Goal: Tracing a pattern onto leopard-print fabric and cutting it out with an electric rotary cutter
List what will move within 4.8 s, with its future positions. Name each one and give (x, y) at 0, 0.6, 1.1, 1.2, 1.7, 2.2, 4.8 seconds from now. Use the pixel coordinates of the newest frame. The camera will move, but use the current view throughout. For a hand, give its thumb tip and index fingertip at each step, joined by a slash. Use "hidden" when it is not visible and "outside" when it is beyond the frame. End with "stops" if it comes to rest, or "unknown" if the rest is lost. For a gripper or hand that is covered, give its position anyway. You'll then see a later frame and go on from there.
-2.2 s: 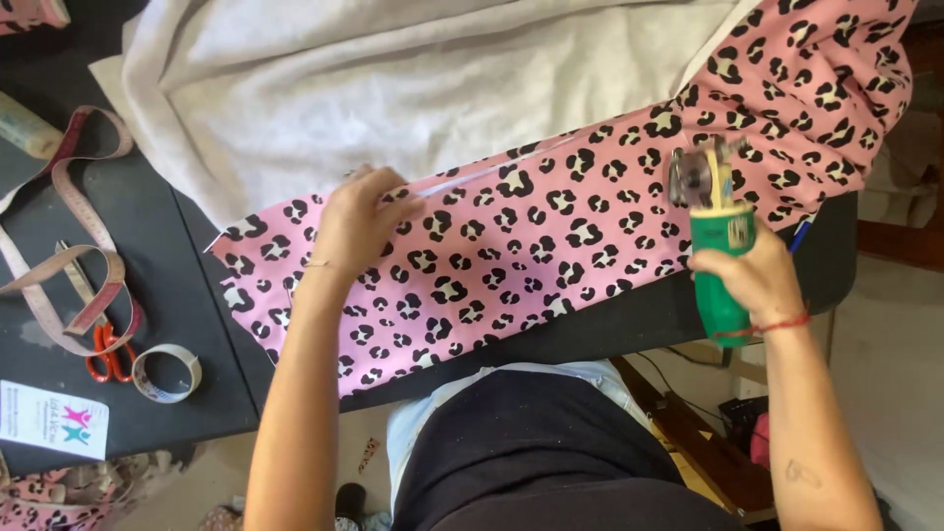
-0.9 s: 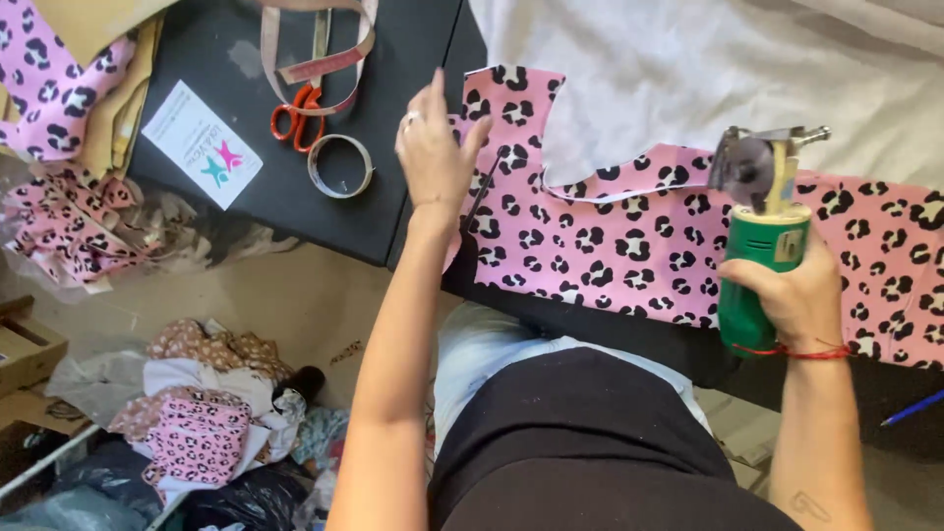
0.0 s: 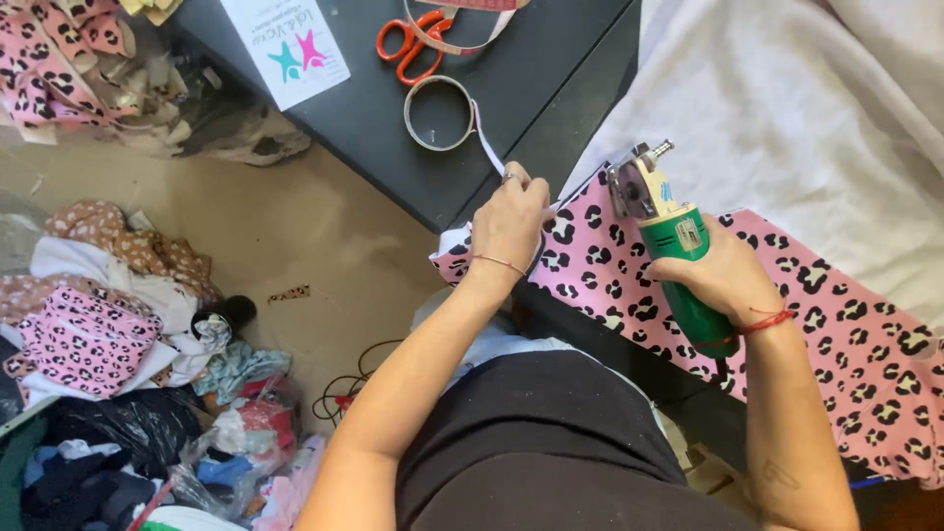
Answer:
green electric rotary cutter: (673, 248) (681, 226) (676, 227) (673, 218) (634, 211) (550, 273) hidden
leopard-print fabric offcut: (460, 248) (495, 249) (503, 257) (507, 258) (323, 252) outside hidden
left hand: (550, 210)/(533, 205) (527, 192)/(523, 194) (530, 201)/(537, 192) (532, 206)/(539, 198) (262, 182)/(266, 185) outside outside
right hand: (653, 269)/(673, 243) (665, 252)/(685, 229) (657, 254)/(679, 234) (649, 244)/(673, 222) (609, 251)/(632, 213) (524, 226)/(542, 207) (811, 254)/(855, 257)

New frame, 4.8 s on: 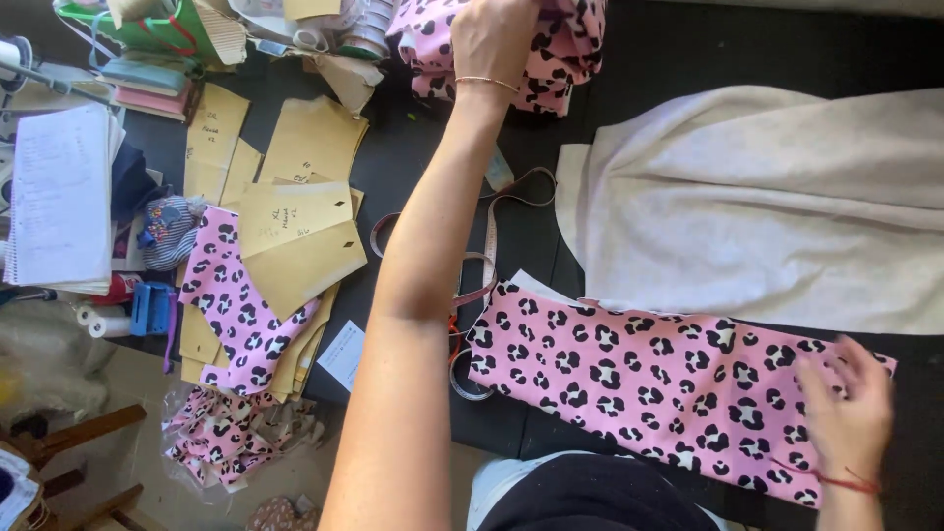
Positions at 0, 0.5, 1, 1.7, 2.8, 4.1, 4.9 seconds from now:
cut leopard-print garment panel: (664, 383) (664, 383) (664, 383) (664, 383) outside hidden hidden
folded leopard-print garment panel: (509, 52) (760, 219) (717, 329) (643, 339) (436, 411) outside outside
left hand: (502, 6)/(526, 5) (886, 238)/(801, 196) (620, 381)/(621, 386) (605, 433)/(596, 417) outside outside outside
right hand: (802, 360)/(848, 341) (696, 302)/(709, 291) outside/(922, 488) (705, 373)/(741, 322) outside outside outside

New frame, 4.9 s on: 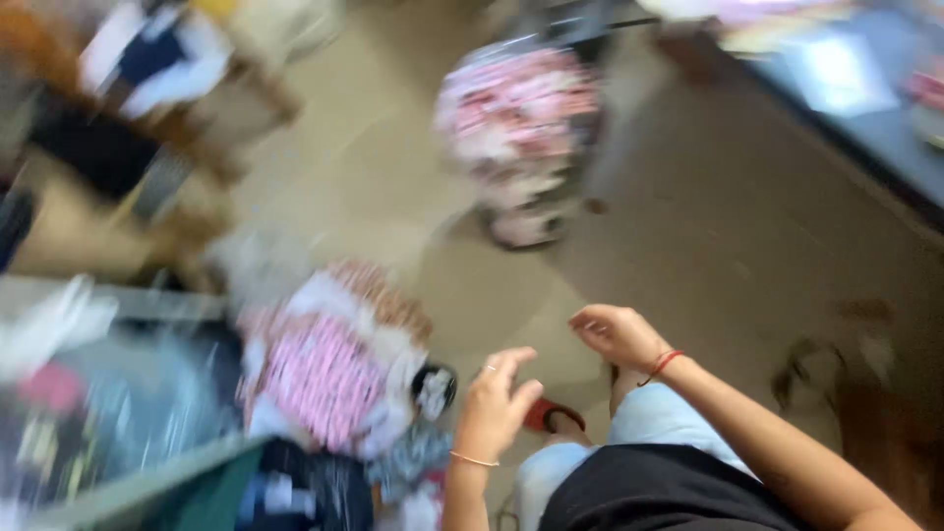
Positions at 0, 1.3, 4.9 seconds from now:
left hand: (538, 390)/(538, 359) outside outside
right hand: (581, 331)/(572, 328) outside unknown

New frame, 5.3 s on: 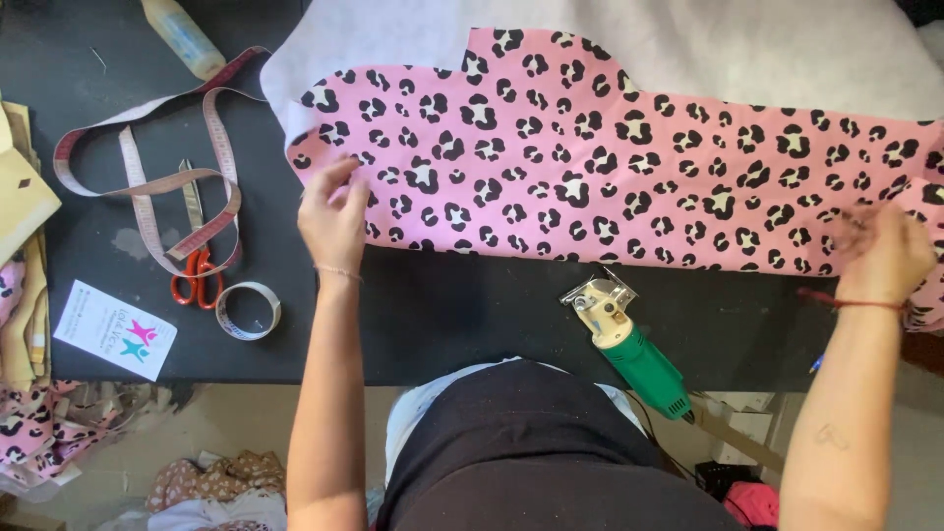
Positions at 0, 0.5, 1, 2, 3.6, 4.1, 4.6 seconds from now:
blue and white pen: (819, 363) (819, 363) (863, 313) (418, 388) hidden (42, 262) outside
large leopard-print fabric with white reverse: (619, 148) (589, 165) (443, 152) stops
irregular leopard-print fabric remnant: outside outside outside outside (39, 161) (95, 128) (95, 128)
small tan paper sleeve pattern: (21, 199) (21, 199) (21, 199) (21, 199) hidden (181, 115) (177, 133)
left hand: (361, 176)/(351, 156) (329, 234)/(320, 240) (327, 251)/(321, 258) (226, 350)/(230, 344) outside (91, 308)/(38, 280) outside
right hand: (889, 201)/(877, 210) (799, 271)/(784, 286) (829, 301)/(830, 295) (445, 322)/(453, 333) unknown

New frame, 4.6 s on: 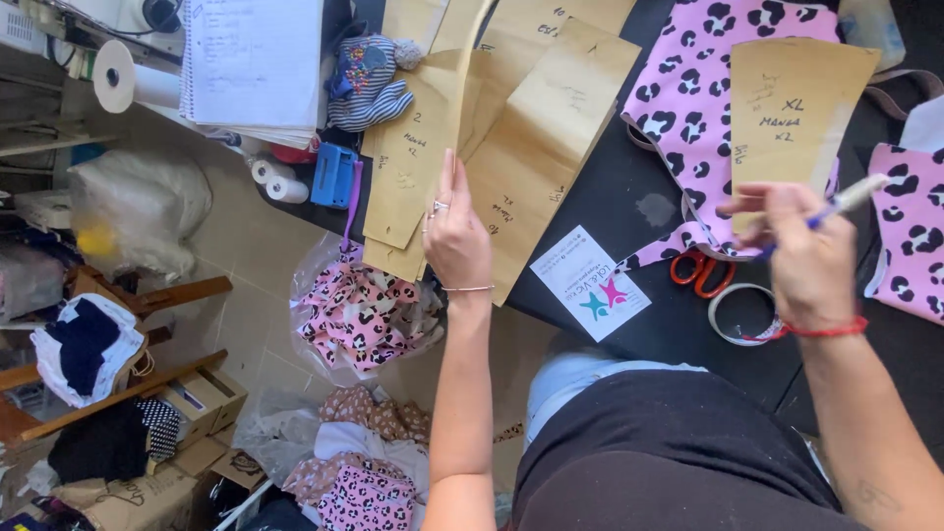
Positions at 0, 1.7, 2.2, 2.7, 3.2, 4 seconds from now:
blue and white pen: (826, 214) (581, 152) (871, 186) outside outside outside
large tan paper bodice pattern: hidden (547, 128) outside outside outside outside
rectangular tan paper pattern with taped edge: (472, 81) (392, 62) (474, 130) stops
left hand: (452, 205)/(456, 161) (410, 190)/(423, 136) (708, 240)/(731, 221) outside outside/(942, 209) outside
right hand: (772, 190)/(742, 195) (599, 145)/(587, 137) unknown

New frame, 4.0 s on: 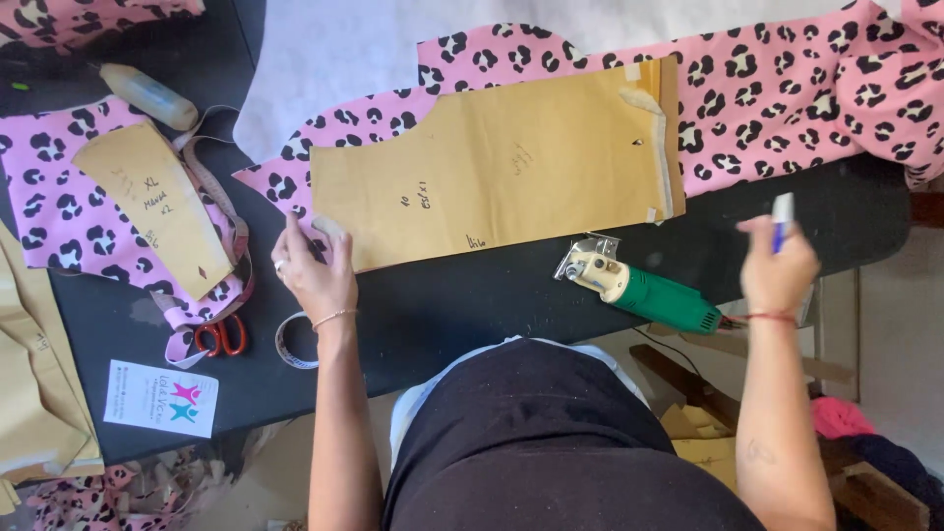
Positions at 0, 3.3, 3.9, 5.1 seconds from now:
green electric rotary cutter: (642, 289) (642, 289) (624, 318) (618, 316)
blue and white pen: (779, 226) (795, 70) (623, 325) (724, 200)
large leopard-print fabric with white reverse: (590, 52) (554, 41) (475, 199) (475, 199)
large tan paper bodice pattern: (499, 165) (520, 187) (502, 212) (513, 201)
left hand: (339, 235)/(293, 213) (392, 158)/(387, 154) (385, 316)/(359, 301) (356, 295)/(333, 291)
right hand: (753, 222)/(740, 223) (762, 87)/(739, 108) (611, 349)/(607, 303) (688, 211)/(697, 206)

